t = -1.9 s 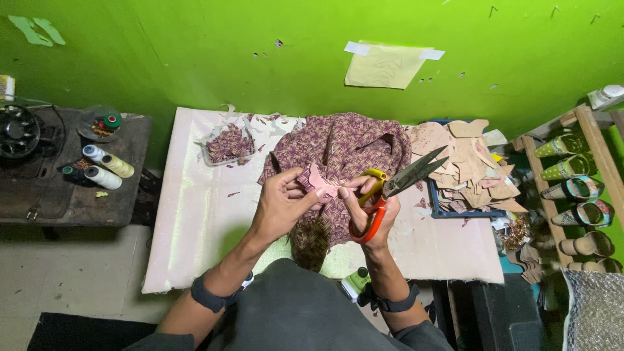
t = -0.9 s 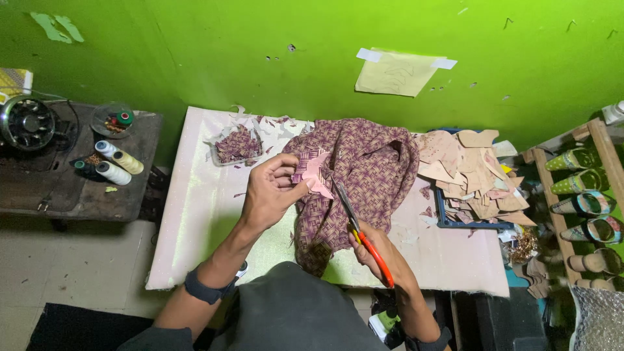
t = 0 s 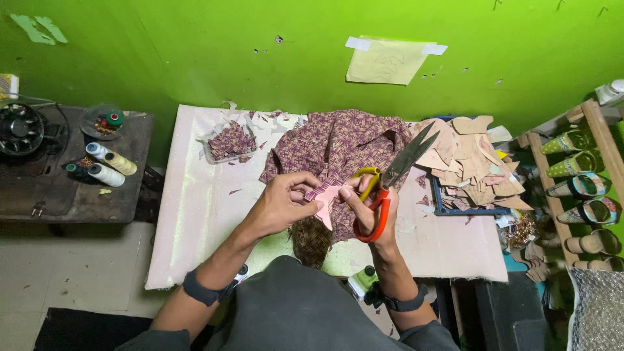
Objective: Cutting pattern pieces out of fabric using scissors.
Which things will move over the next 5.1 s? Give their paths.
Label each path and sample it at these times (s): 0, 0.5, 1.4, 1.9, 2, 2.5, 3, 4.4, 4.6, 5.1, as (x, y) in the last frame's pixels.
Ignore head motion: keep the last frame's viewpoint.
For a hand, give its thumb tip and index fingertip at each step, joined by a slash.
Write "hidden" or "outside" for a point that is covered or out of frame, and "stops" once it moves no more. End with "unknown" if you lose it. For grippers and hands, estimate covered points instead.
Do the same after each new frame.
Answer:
scissors with red and yellow handles: (385, 181) (373, 189) (335, 218) (337, 212) (336, 210) (336, 210) (336, 206) (332, 200) (331, 200) (330, 195)
pink pattern template: (326, 201) (322, 185) (317, 176) (322, 179) (324, 178) (322, 179) (326, 182) (324, 181) (323, 179) (324, 173)
small purple patterned fabric piece: (322, 187) (317, 171) (307, 171) (317, 164) (318, 162) (318, 159) (316, 165) (314, 166) (313, 164) (314, 157)
left hand: (320, 205)/(322, 189) (316, 186)/(312, 175) (310, 180)/(305, 170) (315, 179)/(311, 170) (316, 179)/(311, 168) (316, 178)/(313, 169) (322, 181)/(321, 173) (318, 178)/(314, 160) stops
right hand: (346, 192)/(359, 190) (342, 206)/(354, 206) (329, 237)/(339, 236) (332, 233)/(337, 231) (331, 231)/(337, 231) (331, 239)/(339, 227) (329, 235)/(326, 199) (325, 231)/(318, 191) (325, 231)/(317, 187) (325, 229)/(323, 214)

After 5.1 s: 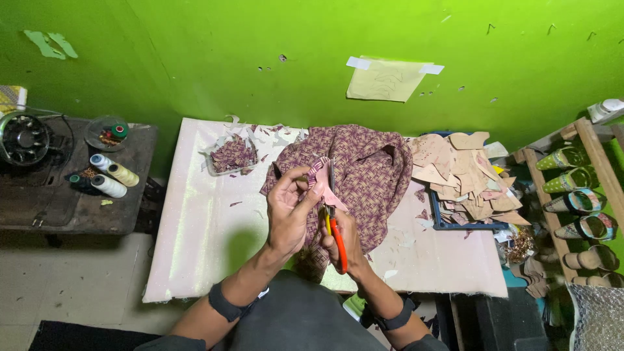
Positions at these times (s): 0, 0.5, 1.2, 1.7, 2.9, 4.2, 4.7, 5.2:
scissors with red and yellow handles: (331, 208) (386, 189) (381, 176) (372, 187) (343, 207) (337, 214) (338, 210) (372, 192)
pink pattern template: (326, 186) (327, 188) (327, 203) (321, 194) (296, 164) (304, 169) (305, 169) (322, 196)
small purple patterned fabric piece: (316, 171) (316, 178) (328, 186) (325, 182) (307, 154) (314, 156) (312, 157) (329, 187)
left hand: (320, 189)/(314, 170) (319, 190)/(313, 172) (324, 200)/(323, 185) (309, 183)/(316, 182) (308, 170)/(295, 157) (318, 176)/(309, 162) (317, 178)/(307, 162) (328, 209)/(326, 196)
right hand: (327, 241)/(324, 226) (353, 200)/(353, 195) (343, 191)/(357, 186) (339, 196)/(352, 190) (330, 225)/(336, 222) (332, 240)/(338, 235) (332, 232)/(335, 234) (337, 205)/(350, 202)

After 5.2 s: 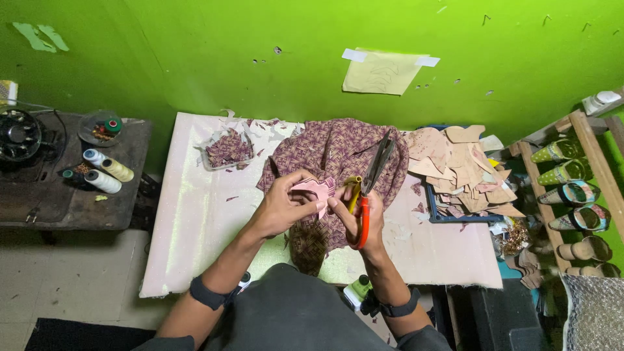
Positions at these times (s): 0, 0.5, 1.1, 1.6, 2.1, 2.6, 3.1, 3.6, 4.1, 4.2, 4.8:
scissors with red and yellow handles: (367, 187) (344, 198) (327, 204) (331, 210) (332, 204) (333, 204) (342, 201) (330, 205) (331, 206) (331, 208) (338, 205)
pink pattern template: (316, 192) (303, 173) (304, 171) (303, 172) (312, 177) (319, 178) (310, 173) (314, 178) (312, 178) (310, 177) (311, 182)
small purple patterned fabric piece: (324, 182) (311, 163) (312, 161) (297, 170) (302, 176) (307, 179) (297, 171) (302, 174) stops
left hand: (322, 205)/(320, 192) (309, 178)/(308, 168) (312, 177)/(310, 168) (307, 178)/(308, 167) (318, 183)/(318, 173) (322, 185)/(323, 173) (313, 179)/(314, 167) (317, 185)/(319, 174) (314, 185)/(318, 176) (311, 184)/(315, 175) (309, 191)/(315, 180)
right hand: (331, 201)/(345, 198) (326, 214)/(335, 211) (323, 227)/(326, 226) (328, 233)/(336, 232) (326, 228)/(327, 226) (328, 232)/(325, 224) (338, 230)/(332, 221) (336, 234)/(327, 229) (338, 235)/(327, 232) (337, 235)/(334, 234) (326, 230)/(329, 223)

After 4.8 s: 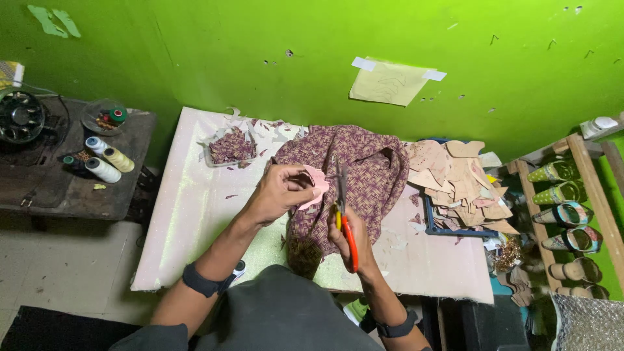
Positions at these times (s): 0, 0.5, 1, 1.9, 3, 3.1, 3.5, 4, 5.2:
scissors with red and yellow handles: (342, 208) (367, 200) (370, 197) (373, 201) (331, 211) (331, 210) (333, 209) (335, 214) (341, 218)
pink pattern template: (317, 183) (329, 196) (327, 195) (330, 200) (319, 179) (319, 179) (320, 179) (315, 176) (318, 186)
small purple patterned fabric piece: (307, 177) (323, 189) (324, 187) (328, 192) (326, 168) (326, 169) (324, 167) (314, 165) hidden
left hand: (315, 192)/(321, 182) (327, 204)/(328, 198) (328, 196)/(327, 191) (330, 199)/(331, 198) (317, 174)/(318, 170) (318, 175)/(319, 170) (318, 174)/(319, 171) (312, 172)/(315, 168) (319, 183)/(319, 178)
right hand: (330, 231)/(332, 225) (334, 205)/(345, 199) (333, 204)/(345, 203) (338, 208)/(353, 208) (329, 237)/(317, 228) (330, 235)/(318, 228) (336, 235)/(321, 232) (328, 238)/(336, 237) (335, 248)/(345, 233)

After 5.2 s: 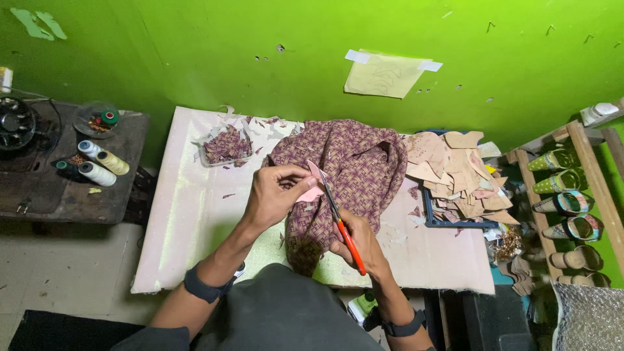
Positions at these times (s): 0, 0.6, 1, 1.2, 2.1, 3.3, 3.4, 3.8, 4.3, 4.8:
scissors with red and yellow handles: (337, 215) (338, 210) (347, 208) (339, 210) (365, 225) (381, 236) (373, 239) stops
pink pattern template: (313, 184) (326, 185) (322, 184) (320, 186) (336, 211) (387, 229) (387, 228) (367, 228) (273, 239) (208, 228)
small purple patterned fabric piece: hidden hidden hidden hidden hidden (385, 222) (385, 224) (343, 230) (251, 243) (182, 231)
left hand: (313, 182)/(314, 177) (326, 185)/(326, 182) (320, 184)/(321, 180) (318, 186)/(320, 181) (337, 211)/(337, 206) (389, 232)/(379, 230) (390, 233)/(380, 231) (340, 234)/(339, 229) (240, 242)/(236, 222) (175, 235)/(171, 223)
right hand: (331, 247)/(341, 231) (336, 240)/(331, 231) (345, 236)/(339, 231) (335, 234)/(337, 230) (370, 227)/(381, 230) (394, 228)/(392, 231) (392, 234)/(389, 228) (365, 220)/(360, 219) (266, 242)/(266, 240) (200, 231)/(202, 227)

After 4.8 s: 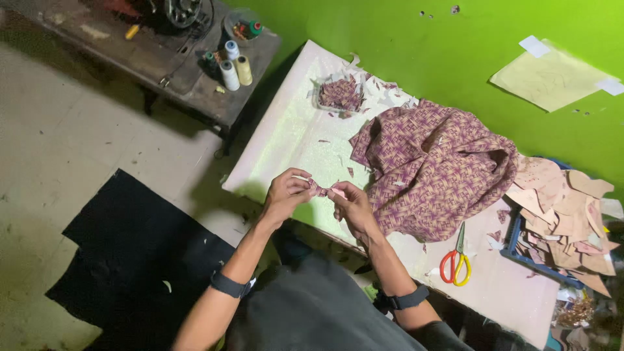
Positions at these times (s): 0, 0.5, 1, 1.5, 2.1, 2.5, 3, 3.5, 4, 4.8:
pink pattern template: (337, 193) (312, 139) (329, 114) (341, 162) (388, 251) (418, 251) (460, 230) hidden hidden hidden
small purple patterned fabric piece: (320, 190) (297, 135) (314, 95) hidden hidden hidden hidden hidden hidden hidden
large purple patterned cloth: (434, 168) (434, 168) (434, 168) (434, 168) (434, 168) (434, 168) (431, 158) (450, 154) (455, 146) (435, 157)
left hand: (313, 191)/(310, 179) (288, 135)/(287, 130) (303, 96)/(294, 88) (304, 142)/(302, 131) (342, 219)/(345, 210) (371, 238)/(365, 227) (456, 209)/(455, 212) (469, 188)/(464, 156) (469, 81)/(496, 70) (441, 150)/(431, 151)
right hand: (330, 194)/(331, 190) (303, 139)/(306, 137) (321, 110)/(335, 110) (334, 165)/(339, 158) (383, 249)/(387, 245) (411, 247)/(416, 242) (446, 242)/(462, 216) (598, 206)/(608, 194) outside (533, 221)/(581, 191)

